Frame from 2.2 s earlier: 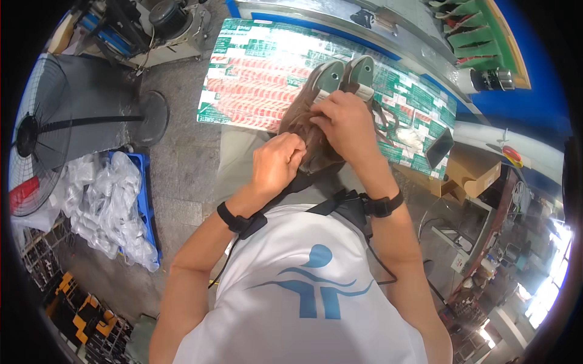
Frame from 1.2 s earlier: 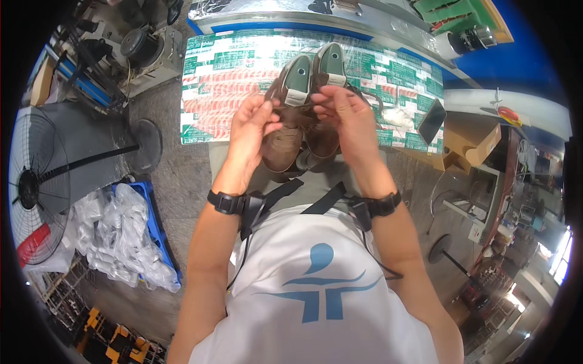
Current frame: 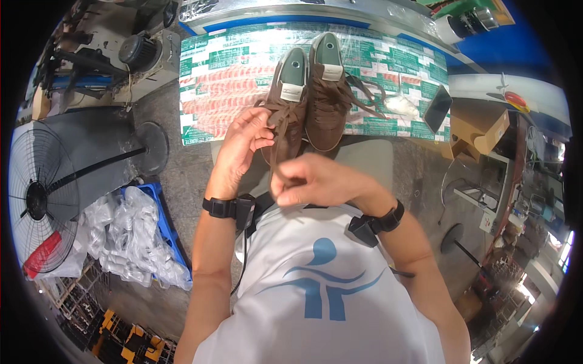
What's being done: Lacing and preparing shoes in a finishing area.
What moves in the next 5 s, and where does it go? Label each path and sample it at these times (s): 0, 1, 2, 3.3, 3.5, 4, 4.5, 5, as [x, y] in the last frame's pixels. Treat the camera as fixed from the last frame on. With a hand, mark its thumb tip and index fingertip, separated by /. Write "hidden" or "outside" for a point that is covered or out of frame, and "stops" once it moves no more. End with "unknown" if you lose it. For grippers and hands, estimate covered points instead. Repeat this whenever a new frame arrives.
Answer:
brown sneaker with green insole: [286, 109] [285, 109] [289, 109] [286, 108] [287, 112] [276, 110] [272, 106] [275, 119]
awl with white wrapped handle: [401, 106] [401, 106] [401, 106] [401, 106] [395, 105] [393, 103] [341, 80] [398, 127]
left hand: [262, 116]/[267, 113] [264, 123]/[271, 119] [289, 117]/[290, 107] [285, 119]/[286, 116] [294, 109]/[295, 104] [236, 69]/[251, 82] [158, 69]/[189, 69] [342, 249]/[355, 234]
right hand: [282, 200]/[287, 197] [301, 113]/[305, 105] [305, 123]/[301, 131] [352, 144]/[353, 142] [397, 116]/[397, 93] [377, 102]/[388, 92] [322, 84]/[343, 61] [408, 106]/[390, 98]

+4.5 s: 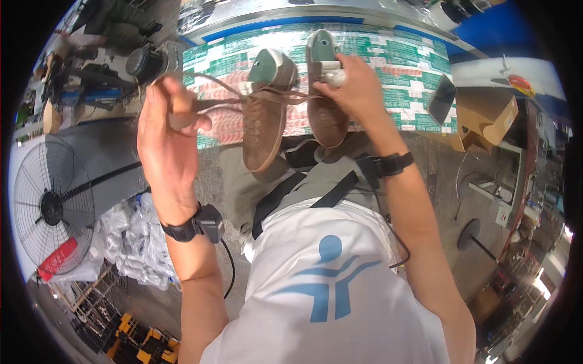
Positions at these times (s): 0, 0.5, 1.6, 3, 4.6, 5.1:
brown sneaker with green insole: [266, 109] [269, 121] [276, 114] [228, 117] [218, 125] [224, 121]
awl with white wrapped handle: [335, 77] [396, 120] [319, 145] [251, 135] [360, 62] [231, 146]
left hand: [152, 85]/[180, 82] [341, 245]/[354, 231] [271, 122]/[267, 118] [220, 121]/[217, 119] [171, 24]/[164, 15] [220, 79]/[221, 63]
right hand: [318, 84]/[337, 58] [404, 97]/[387, 91] [316, 156]/[308, 129] [241, 149]/[248, 110] [377, 40]/[357, 37] [224, 155]/[227, 122]

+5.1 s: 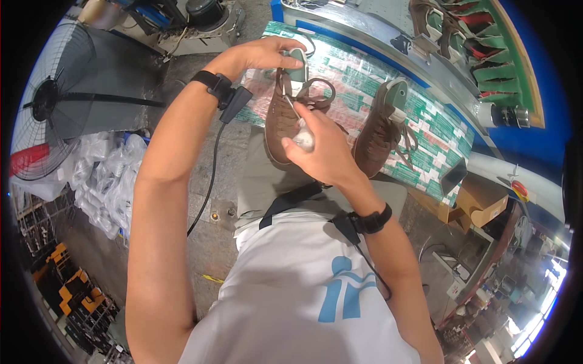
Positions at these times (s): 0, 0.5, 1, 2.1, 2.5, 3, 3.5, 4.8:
brown sneaker with green insole: [287, 107] [289, 104] [291, 110] [292, 110] [312, 112] [298, 87] stops
brown sneaker with green insole: [381, 127] [381, 127] [381, 127] [381, 127] [381, 127] [385, 132] [378, 132] [402, 135]
awl with white wrapped handle: [304, 138] [285, 143] [250, 199] [313, 173] [374, 164] [427, 161] [406, 184] [388, 192]
left hand: [301, 67]/[305, 53] [307, 67]/[309, 49] [308, 66]/[307, 48] [310, 70]/[305, 49] [326, 81]/[335, 69] [378, 134]/[394, 121] [391, 138]/[412, 123] [497, 60]/[499, 66]
right hand: [285, 141]/[296, 111] [266, 151]/[281, 119] [244, 209]/[236, 169] [301, 176]/[316, 134] [360, 161]/[385, 131] [420, 154]/[427, 149] [403, 182]/[401, 174] [383, 190]/[387, 179]

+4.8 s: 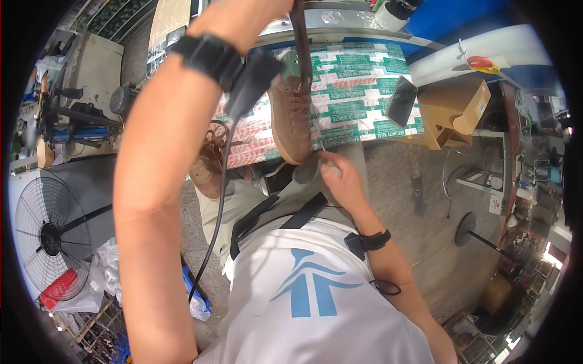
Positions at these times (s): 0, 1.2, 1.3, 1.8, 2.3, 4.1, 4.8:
awl with white wrapped handle: [330, 165] [295, 140] [293, 142] [287, 145] [281, 198] [317, 174] [291, 152]
left hand: outside [279, 76]/[279, 55] [279, 76]/[278, 55] [281, 78]/[278, 55] [279, 79]/[273, 55] [286, 80]/[275, 53] [288, 79]/[275, 55]
right hand: [321, 167]/[323, 153] [280, 147]/[287, 110] [278, 148]/[284, 110] [277, 148]/[281, 110] [275, 208]/[259, 182] [299, 179]/[305, 138] [281, 157]/[282, 118]

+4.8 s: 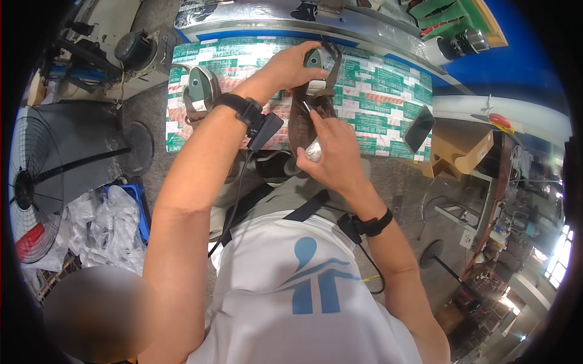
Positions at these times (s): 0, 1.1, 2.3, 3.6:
brown sneaker with green insole: [202, 107] [209, 118] [205, 1] [199, 5]
brown sneaker with green insole: [312, 105] outside stops
awl with white wrapped handle: [314, 150] [364, 119] hidden [365, 118]
brown sneaker with green insole: hidden outside outside [294, 105]
left hand: [326, 75]/[317, 46] [220, 128]/[182, 104] [204, 7]/[176, 4] [285, 123]/[265, 87]
right hand: [302, 152]/[314, 113] [340, 119]/[360, 97] outside [327, 42]/[314, 31]

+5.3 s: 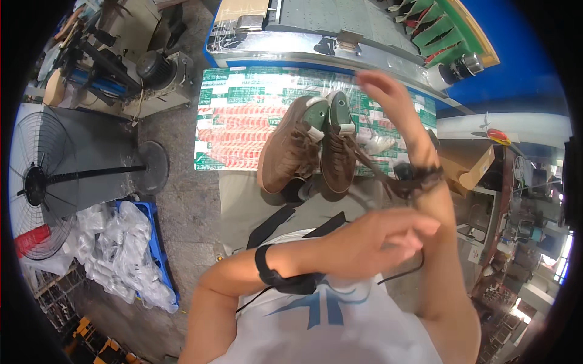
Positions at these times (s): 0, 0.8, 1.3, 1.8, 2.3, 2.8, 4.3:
awl with white wrapped handle: [379, 144] [375, 142] [394, 156] [373, 152] [378, 154] stops
left hand: [405, 257]/[426, 229] [282, 169]/[271, 150] [280, 136]/[284, 127] [284, 155]/[281, 149] [275, 149]/[274, 143] [326, 278]/[331, 275] [284, 144]/[286, 138]
right hand: [362, 86]/[351, 77] [377, 152]/[374, 131] [385, 159]/[388, 149] [375, 154]/[380, 139] [298, 171]/[300, 156] [300, 155]/[305, 138] [300, 150]/[298, 139]

